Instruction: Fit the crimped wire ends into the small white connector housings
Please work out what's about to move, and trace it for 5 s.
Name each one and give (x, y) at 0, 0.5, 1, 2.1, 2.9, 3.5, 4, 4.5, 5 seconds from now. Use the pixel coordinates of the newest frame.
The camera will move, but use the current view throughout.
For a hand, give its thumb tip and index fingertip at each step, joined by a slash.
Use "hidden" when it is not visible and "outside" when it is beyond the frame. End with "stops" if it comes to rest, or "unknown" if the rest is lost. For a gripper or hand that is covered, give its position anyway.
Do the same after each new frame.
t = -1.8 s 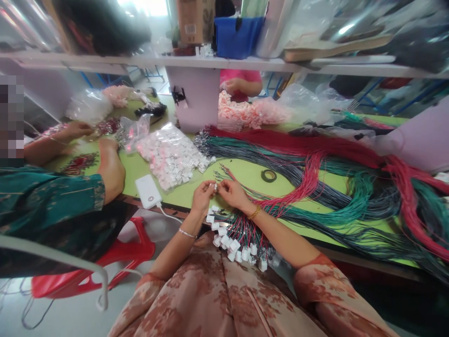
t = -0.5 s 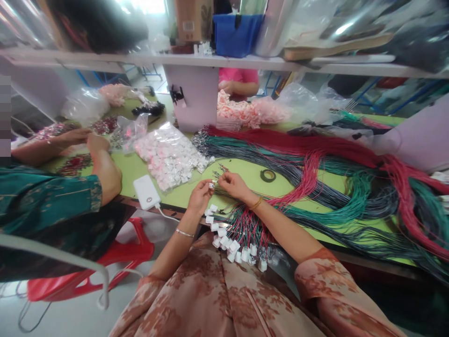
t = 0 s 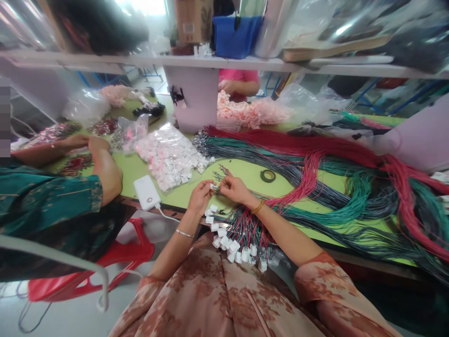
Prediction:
small white connector housing: hidden hidden hidden hidden hidden hidden hidden (208, 172) (216, 181)
green crimped wire: (218, 186) (219, 186) (220, 195) hidden hidden hidden hidden hidden hidden
red crimped wire: hidden hidden (225, 172) (220, 187) hidden hidden hidden hidden hidden
left hand: (212, 184)/(211, 183) (215, 185)/(215, 182) (213, 190)/(214, 188) (216, 186)/(214, 185) (250, 227)/(252, 225) (200, 168)/(201, 162) (201, 174)/(206, 172) (208, 175)/(208, 172) (217, 180)/(215, 178)

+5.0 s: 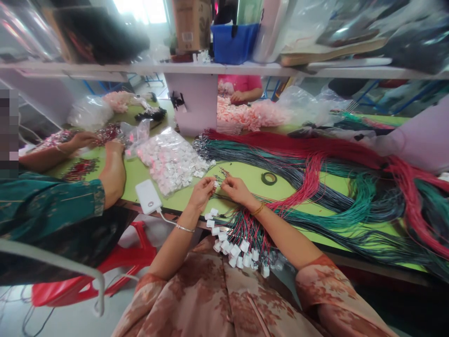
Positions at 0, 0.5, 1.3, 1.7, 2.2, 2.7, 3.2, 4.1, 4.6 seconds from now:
black crimped wire: (220, 184) (220, 190) (224, 195) (224, 195) stops
green crimped wire: hidden hidden (224, 182) (224, 187) (223, 188) (225, 183) (224, 187) (227, 194) (227, 194)
right hand: (222, 186)/(224, 190) (222, 187)/(223, 192) (225, 184)/(226, 186) (227, 188)/(229, 193) (224, 188)/(229, 193) (226, 185)/(229, 189) (226, 182)/(229, 188) (238, 170)/(238, 171) (232, 174)/(234, 176)

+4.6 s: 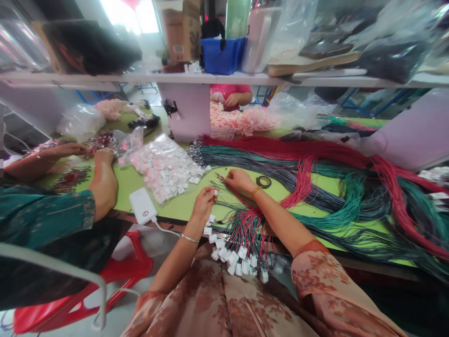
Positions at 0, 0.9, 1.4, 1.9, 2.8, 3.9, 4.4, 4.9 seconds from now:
black tape roll: (264, 182) (264, 182) (264, 182) (264, 182) (263, 182) (233, 195) (234, 177) (232, 187)
red crimped wire: (222, 179) (221, 187) (222, 190) (222, 193) hidden hidden hidden hidden
left hand: (216, 191)/(213, 190) (215, 190)/(213, 189) (215, 190)/(215, 189) (220, 191)/(218, 192) (230, 196)/(228, 202) (231, 189)/(229, 192) (234, 193)/(230, 193) (231, 192)/(226, 197)
right hand: (228, 179)/(230, 181) (224, 189)/(225, 191) (225, 194)/(226, 195) (221, 194)/(224, 196) (256, 186)/(256, 185) (238, 194)/(238, 196) (225, 183)/(229, 179) (236, 185)/(240, 182)

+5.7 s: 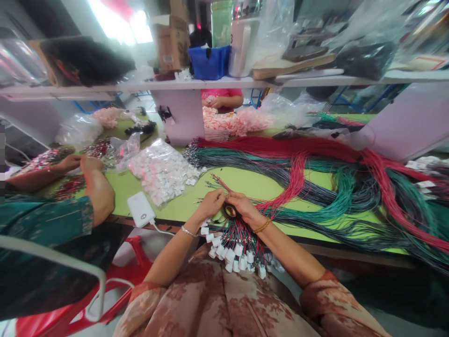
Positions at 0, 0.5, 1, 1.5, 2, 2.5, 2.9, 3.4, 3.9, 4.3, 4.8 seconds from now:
black tape roll: (230, 211) (235, 219) (252, 164) (254, 177) stops
small white connector housing: hidden hidden hidden hidden hidden (192, 182) (201, 191) (206, 194) stops
black crimped wire: hidden hidden hidden hidden hidden (209, 185) (208, 190) (209, 194) (209, 198) (213, 201) (215, 202)
left hand: (225, 196)/(220, 201) (230, 200)/(225, 204) (225, 188)/(224, 197) (220, 215)/(216, 220) (194, 190)/(196, 189) (190, 186)/(193, 182) (201, 189)/(200, 188) (206, 193)/(205, 192) stops
right hand: (224, 199)/(228, 203) (229, 210)/(235, 217) (247, 169)/(249, 162) (227, 187)/(226, 187) (218, 198)/(218, 200) (213, 189)/(213, 190) (210, 191)/(213, 195) (209, 196)/(213, 200) (210, 196)/(213, 201) (222, 187)/(222, 187) (221, 185)/(222, 185)

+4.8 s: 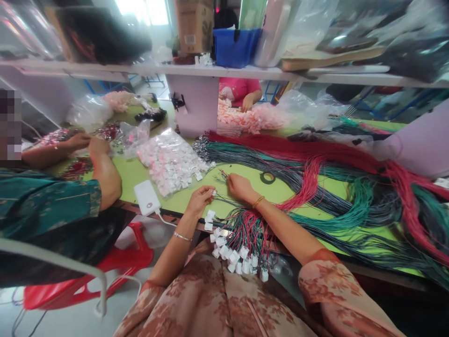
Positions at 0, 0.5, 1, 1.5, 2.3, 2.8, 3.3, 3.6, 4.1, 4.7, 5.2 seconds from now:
small white connector housing: hidden hidden hidden hidden hidden hidden hidden hidden hidden (203, 172) (210, 182)
green crimped wire: (225, 179) (215, 173) (221, 188) (221, 191) (224, 197) hidden hidden hidden hidden hidden hidden
red crimped wire: hidden hidden hidden hidden (226, 175) (224, 185) (223, 188) (226, 187) hidden hidden hidden
left hand: (215, 191)/(214, 190) (216, 189)/(215, 187) (215, 187)/(213, 186) (219, 190)/(217, 190) (217, 189)/(216, 187) (218, 185)/(218, 183) (221, 188)/(221, 185) (225, 192)/(227, 189) (243, 216)/(245, 212) (202, 178)/(204, 173) (209, 183)/(207, 180)
right hand: (229, 181)/(229, 182) (217, 175)/(219, 178) (224, 192)/(225, 194) (221, 194)/(224, 199) (232, 175)/(232, 177) (227, 189)/(228, 190) (224, 191)/(225, 194) (227, 186)/(229, 191) (218, 193)/(218, 194) (216, 183)/(216, 185) (218, 186)/(219, 189)

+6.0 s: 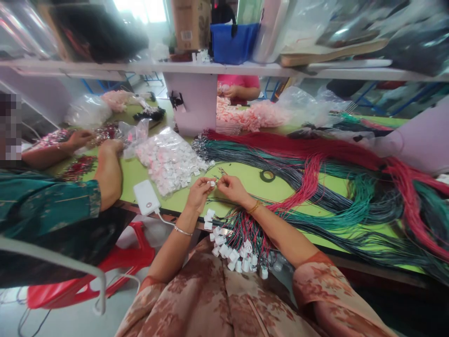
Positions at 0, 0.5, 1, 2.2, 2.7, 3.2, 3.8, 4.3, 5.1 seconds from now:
black crimped wire: (217, 183) (217, 183) (217, 185) (220, 200) (220, 200) (219, 200) hidden hidden (223, 201)
green crimped wire: hidden hidden hidden (218, 178) (218, 179) (218, 178) (221, 185) (220, 186) (224, 197)
left hand: (213, 184)/(210, 182) (211, 183)/(211, 180) (216, 186)/(216, 181) (214, 184)/(213, 182) (211, 190)/(211, 188) (212, 186)/(211, 184) (214, 184)/(213, 183) (218, 185)/(216, 184) (217, 191)/(216, 190)
right hand: (218, 185)/(220, 188) (221, 185)/(222, 187) (218, 187)/(220, 190) (221, 179)/(221, 181) (222, 186)/(223, 187) (220, 179)/(221, 182) (224, 187)/(225, 188) (221, 188)/(222, 191) (231, 182)/(232, 184)

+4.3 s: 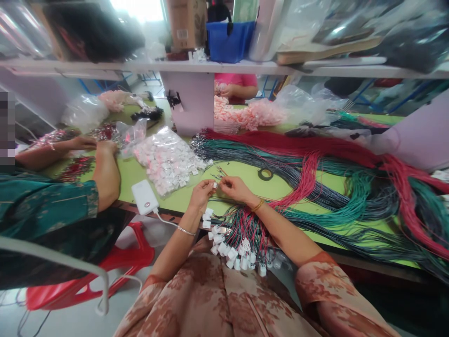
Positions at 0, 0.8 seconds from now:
green crimped wire: (218, 185) (221, 196)
right hand: (219, 187)/(220, 190) (229, 181)/(230, 183)

